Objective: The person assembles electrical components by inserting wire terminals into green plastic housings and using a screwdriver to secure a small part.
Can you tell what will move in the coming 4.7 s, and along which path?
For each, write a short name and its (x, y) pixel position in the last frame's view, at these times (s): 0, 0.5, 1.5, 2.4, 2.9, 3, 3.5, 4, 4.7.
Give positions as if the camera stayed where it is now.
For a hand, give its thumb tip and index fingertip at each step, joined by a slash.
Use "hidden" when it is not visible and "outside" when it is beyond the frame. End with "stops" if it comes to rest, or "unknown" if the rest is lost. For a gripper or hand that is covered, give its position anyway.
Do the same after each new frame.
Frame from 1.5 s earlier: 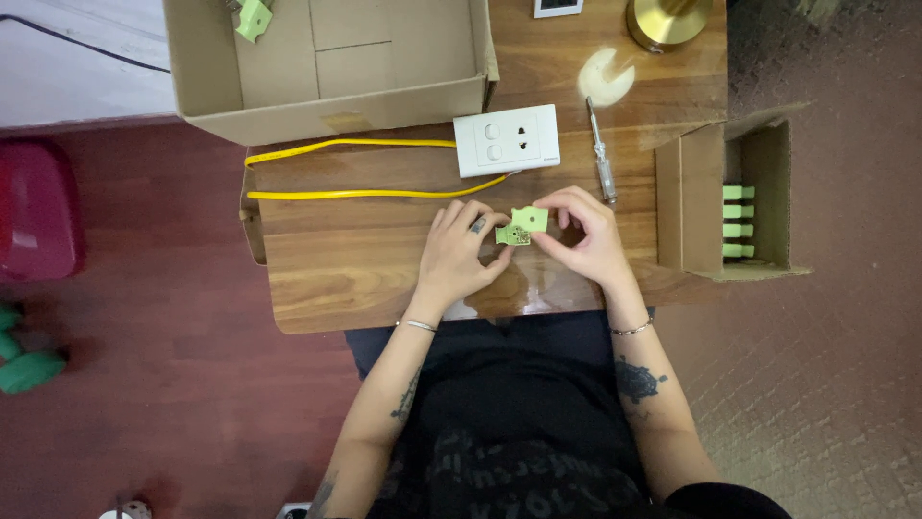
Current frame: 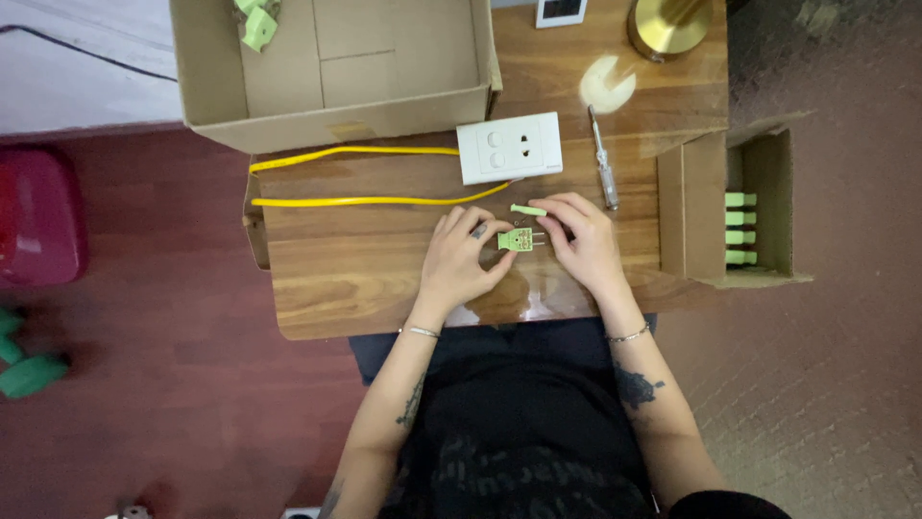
green plug cover: (529, 211) (536, 202) (553, 193) stops
metal plug prong: (537, 234) (537, 234) (537, 234) (533, 233) (539, 213) (541, 212) (541, 207) stops
right hand: (540, 215)/(530, 208) (553, 208)/(544, 200) (562, 210)/(557, 203) (540, 228)/(539, 231) (552, 218)/(551, 219) (553, 217)/(552, 218) (554, 214)/(557, 217) (541, 236)/(542, 229) (538, 240)/(539, 240)

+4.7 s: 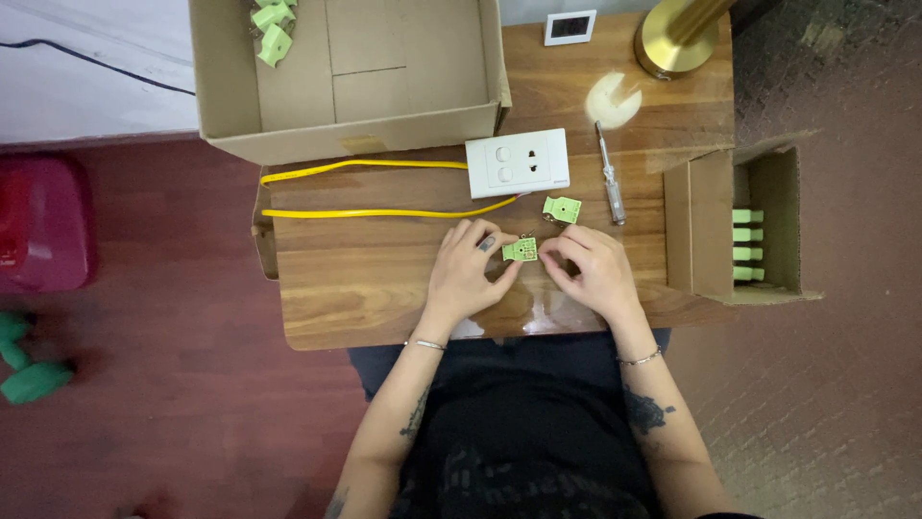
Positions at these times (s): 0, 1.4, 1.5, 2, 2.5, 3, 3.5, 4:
metal plug prong: (540, 252) (546, 227) (546, 227) (546, 227) (546, 227) hidden hidden hidden
yellow cable: (376, 212) (376, 212) (376, 212) (376, 218) (369, 228) (373, 247) stops
left hand: (517, 268)/(516, 243) (518, 264)/(514, 236) (507, 249)/(512, 235) (496, 219)/(500, 208) (484, 234)/(484, 232) (497, 255)/(504, 248) stops
right hand: (545, 255)/(546, 255) (535, 261)/(538, 243) stops

